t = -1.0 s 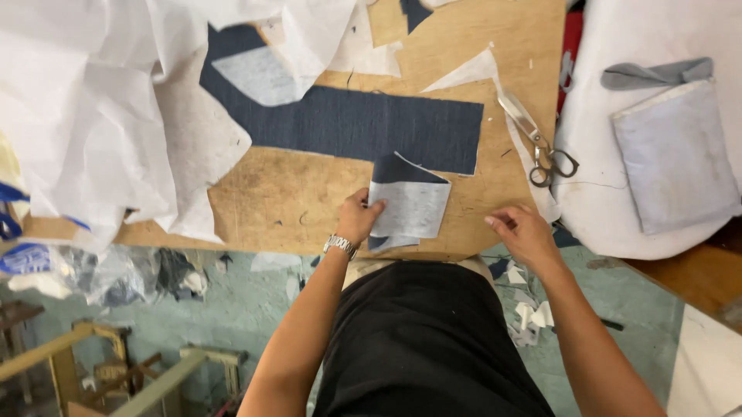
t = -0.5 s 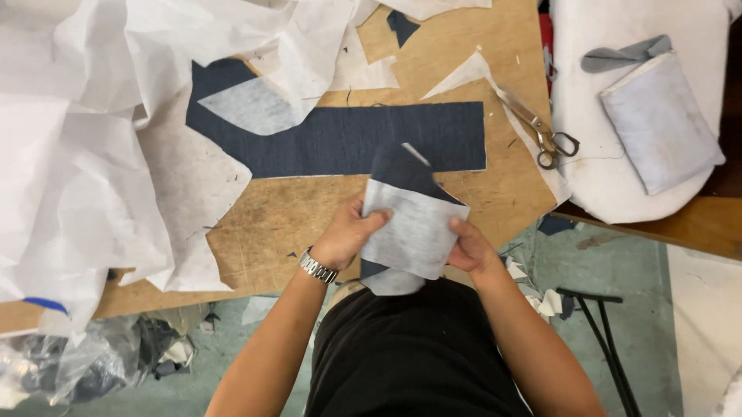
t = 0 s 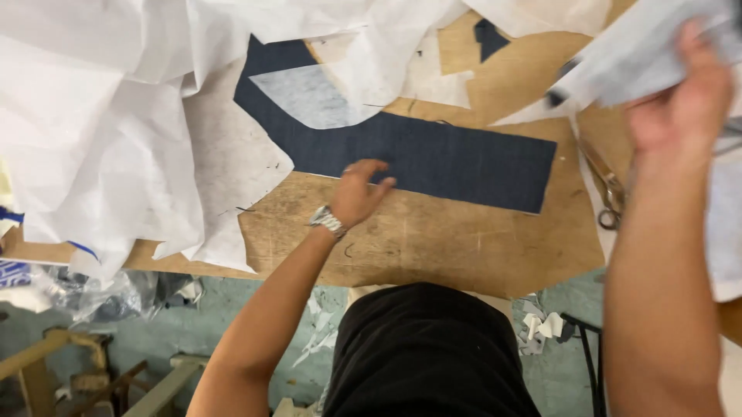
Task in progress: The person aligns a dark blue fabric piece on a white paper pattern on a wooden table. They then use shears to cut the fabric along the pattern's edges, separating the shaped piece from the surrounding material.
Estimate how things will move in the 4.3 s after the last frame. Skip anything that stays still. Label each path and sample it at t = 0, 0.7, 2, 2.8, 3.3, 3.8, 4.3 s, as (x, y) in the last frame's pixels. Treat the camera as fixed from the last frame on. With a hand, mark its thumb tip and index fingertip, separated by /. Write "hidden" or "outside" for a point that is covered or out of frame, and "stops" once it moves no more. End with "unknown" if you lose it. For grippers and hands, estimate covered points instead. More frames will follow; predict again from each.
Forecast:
long dark blue fabric piece: (388, 151) (386, 167) (388, 185) stops
metal shears: (605, 185) (605, 185) (623, 181) (277, 208) (240, 185) (235, 174) (224, 157)
large white pattern sheet: (122, 127) (122, 127) (122, 127) (42, 130) (58, 92) (59, 81) (64, 70)
left hand: (390, 179)/(384, 165) (252, 198)/(226, 180) (287, 180)/(265, 158) (260, 123)/(270, 104) (230, 133)/(248, 100) (221, 130)/(243, 96) (219, 125)/(235, 88)
right hand: (676, 32)/(672, 18) (493, 213)/(521, 185) (620, 216)/(636, 203) (274, 234)/(278, 245) (235, 205)/(239, 221) (218, 192)/(227, 201) (198, 162)/(212, 180)

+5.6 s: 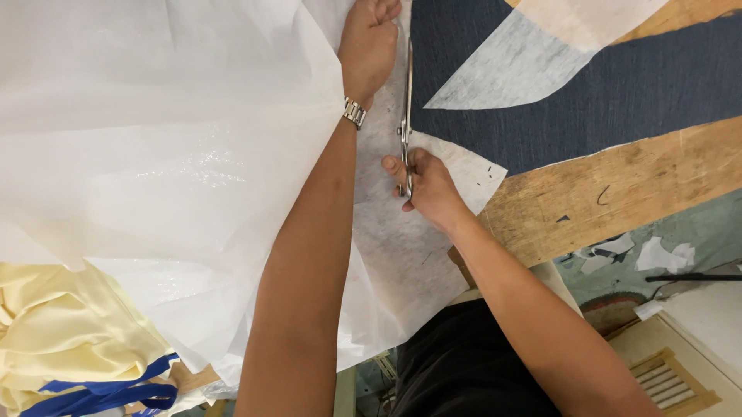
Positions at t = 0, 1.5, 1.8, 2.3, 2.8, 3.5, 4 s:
long dark blue fabric piece: (609, 98) (609, 98) (603, 105) (584, 125) (608, 118) outside (638, 117)
metal shears: (406, 130) outside outside outside stops
large white pattern sheet: (215, 162) outside (561, 197) stops
left hand: (388, 35)/outside outside (610, 110)/(579, 88) (598, 144)/(557, 131) (447, 113)/(430, 112) outside (590, 165)/(559, 166)
right hand: (383, 154)/(401, 170) outside outside outside outside outside outside

